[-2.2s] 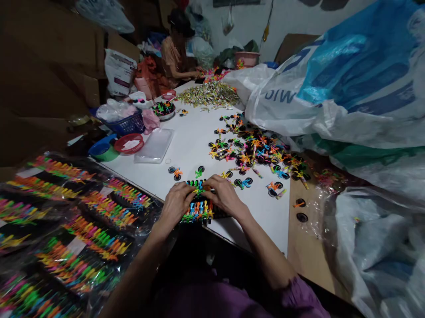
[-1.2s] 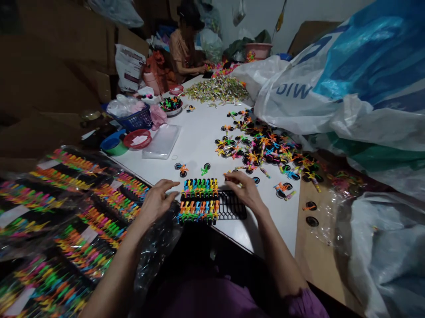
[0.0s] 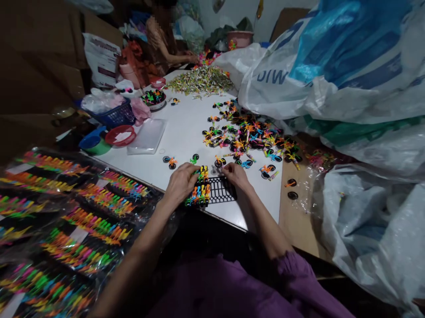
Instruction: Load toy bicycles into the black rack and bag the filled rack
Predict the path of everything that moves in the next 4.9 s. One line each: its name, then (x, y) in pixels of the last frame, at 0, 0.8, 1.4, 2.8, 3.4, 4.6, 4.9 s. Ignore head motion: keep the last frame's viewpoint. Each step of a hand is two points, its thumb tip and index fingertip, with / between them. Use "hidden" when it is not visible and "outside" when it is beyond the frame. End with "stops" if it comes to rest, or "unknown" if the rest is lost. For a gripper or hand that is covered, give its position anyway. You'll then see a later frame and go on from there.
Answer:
black plastic rack: (206, 189) (202, 188) (203, 189) (202, 183) (201, 180) (200, 183) (200, 185)
yellow-orange toy bicycle: (221, 165) (215, 175) (211, 172) hidden hidden hidden hidden
pink toy bicycle: hidden hidden hidden (237, 159) (216, 183) (206, 188) (206, 188)
left hand: (199, 173)/(202, 168) (216, 178)/(216, 173) (217, 177)/(215, 178) (210, 172)/(208, 173) (206, 186)/(209, 183) (210, 175)/(209, 176) (209, 175)/(208, 176)
right hand: (223, 169)/(225, 171) (217, 185)/(213, 180) (214, 184)/(211, 182) (240, 170)/(241, 170) (212, 193)/(209, 190) (231, 167)/(230, 166) (230, 170)/(230, 171)

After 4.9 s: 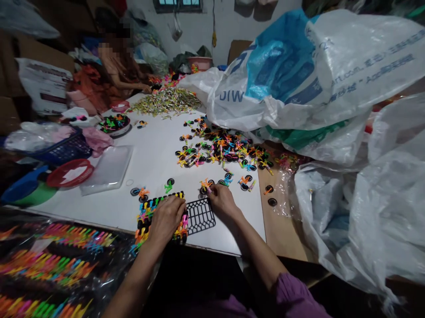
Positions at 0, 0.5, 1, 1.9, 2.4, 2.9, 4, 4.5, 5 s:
black plastic rack: (176, 219) (175, 224) (171, 223) (175, 221) (173, 218) (171, 216) (167, 213) stops
orange toy bicycle: (207, 187) (201, 210) (195, 203) (184, 197) (181, 192) (181, 192) hidden hidden hidden
green toy bicycle: hidden hidden hidden hidden hidden hidden (200, 188) (188, 212) (184, 211)
yellow toy bicycle: hidden hidden hidden (181, 156) (181, 160) (196, 170) stops
right hand: (209, 190)/(209, 191) (203, 213)/(199, 208) (200, 210)/(197, 206) (191, 209)/(189, 208) (179, 154)/(181, 153) (206, 160)/(205, 163) (193, 204)/(197, 202) (191, 220)/(185, 217) (189, 219)/(185, 218)

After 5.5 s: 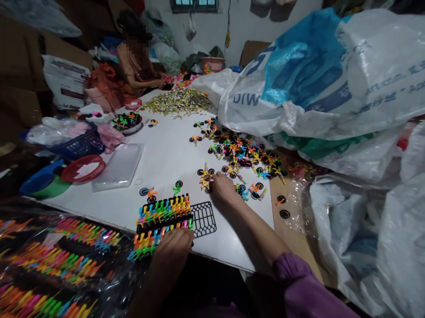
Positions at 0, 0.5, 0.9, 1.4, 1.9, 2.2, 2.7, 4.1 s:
black plastic rack: (176, 223) (177, 227) (172, 228) (174, 226) (177, 227) (174, 225) (167, 226) (173, 227)
yellow-orange toy bicycle: (207, 183) (206, 193) (206, 203) (198, 201) (190, 200) stops
yellow toy bicycle: (205, 173) (205, 173) (205, 173) (205, 173) (205, 173) (212, 182) hidden (196, 227)
orange and yellow toy bicycle: hidden hidden hidden hidden hidden hidden (227, 176) (219, 174)
left hand: (189, 237)/(195, 235) (193, 208)/(195, 208) (193, 207)/(196, 206) (199, 208)/(197, 204) (197, 209)/(197, 208) (194, 206)/(194, 206) (187, 219)/(188, 213) (192, 237)/(198, 236)

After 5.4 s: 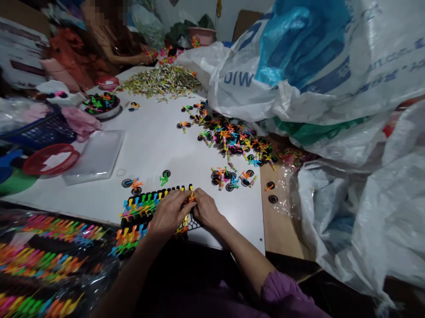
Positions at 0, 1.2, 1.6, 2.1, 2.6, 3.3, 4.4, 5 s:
black plastic rack: (161, 221) (162, 216) (160, 208) (161, 210) (158, 211) (161, 208) (160, 215) (160, 212)
orange and yellow toy bicycle: (192, 196) (183, 183) (183, 183) (183, 183) (183, 183) (183, 183) hidden hidden
orange and green toy bicycle: (218, 177) (218, 174) (213, 172) (204, 197) (191, 210) (189, 205) hidden hidden
pink and orange toy bicycle: (227, 178) (227, 178) (227, 178) (227, 178) (227, 178) (227, 178) hidden (198, 195)
left hand: (194, 200)/(193, 193) (192, 200)/(193, 198) (188, 190)/(188, 189) (186, 189)/(187, 188) (189, 214)/(190, 205) (189, 215)/(192, 212) (186, 205)/(188, 198) (197, 196)/(196, 189)
right hand: (195, 203)/(189, 200) (221, 176)/(225, 176) (217, 178)/(218, 176) (197, 205)/(204, 204) (194, 216)/(189, 213) (190, 214)/(188, 210) unknown

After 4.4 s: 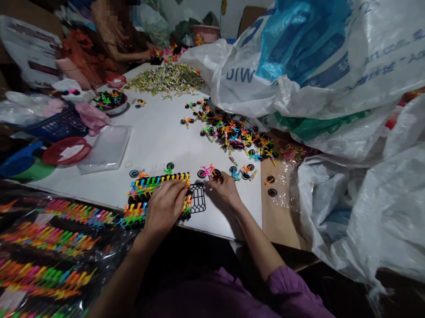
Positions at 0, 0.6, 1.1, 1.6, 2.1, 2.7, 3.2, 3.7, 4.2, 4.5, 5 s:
black plastic rack: (165, 201) (165, 200) (165, 196) (166, 197) (167, 198) (164, 191) stops
pink and orange toy bicycle: hidden (197, 184) (193, 175) (196, 176) (192, 171) stops
blue and green toy bicycle: (235, 173) (235, 173) (235, 173) (235, 173) (235, 173) (235, 173) (231, 175) (219, 195) (220, 202) (220, 203) (216, 191)
small yellow wrapped stick: hidden hidden hidden hidden hidden (233, 184) (217, 201) (214, 197) (216, 201) (216, 202) hidden
left hand: (188, 193)/(190, 187) (198, 186)/(198, 180) (198, 185)/(198, 182) (200, 186)/(199, 184) (200, 189)/(198, 184) (231, 187)/(227, 181) (219, 193)/(220, 194) (214, 195)/(215, 195) (214, 200)/(216, 202) (214, 203)/(216, 207) (213, 197)/(216, 196)

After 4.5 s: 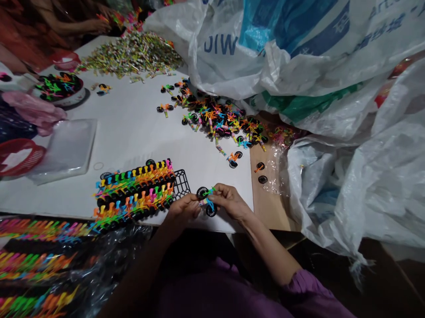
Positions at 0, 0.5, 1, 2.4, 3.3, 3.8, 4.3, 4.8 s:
blue and green toy bicycle: (207, 200) (203, 187) (201, 188) (179, 187) (177, 195) stops
left hand: (200, 201)/(203, 205) (199, 194)/(203, 192) (193, 207)/(193, 193) (176, 199)/(180, 193) (169, 207)/(178, 200) (169, 216)/(179, 207) (173, 212)/(179, 206) (175, 215)/(179, 209)
right hand: (208, 197)/(212, 198) (212, 192)/(213, 189) (195, 198)/(198, 197) (181, 197)/(180, 197) (219, 142)/(221, 141) (218, 146)/(221, 147) (203, 163)/(206, 170) (202, 178)/(205, 177)

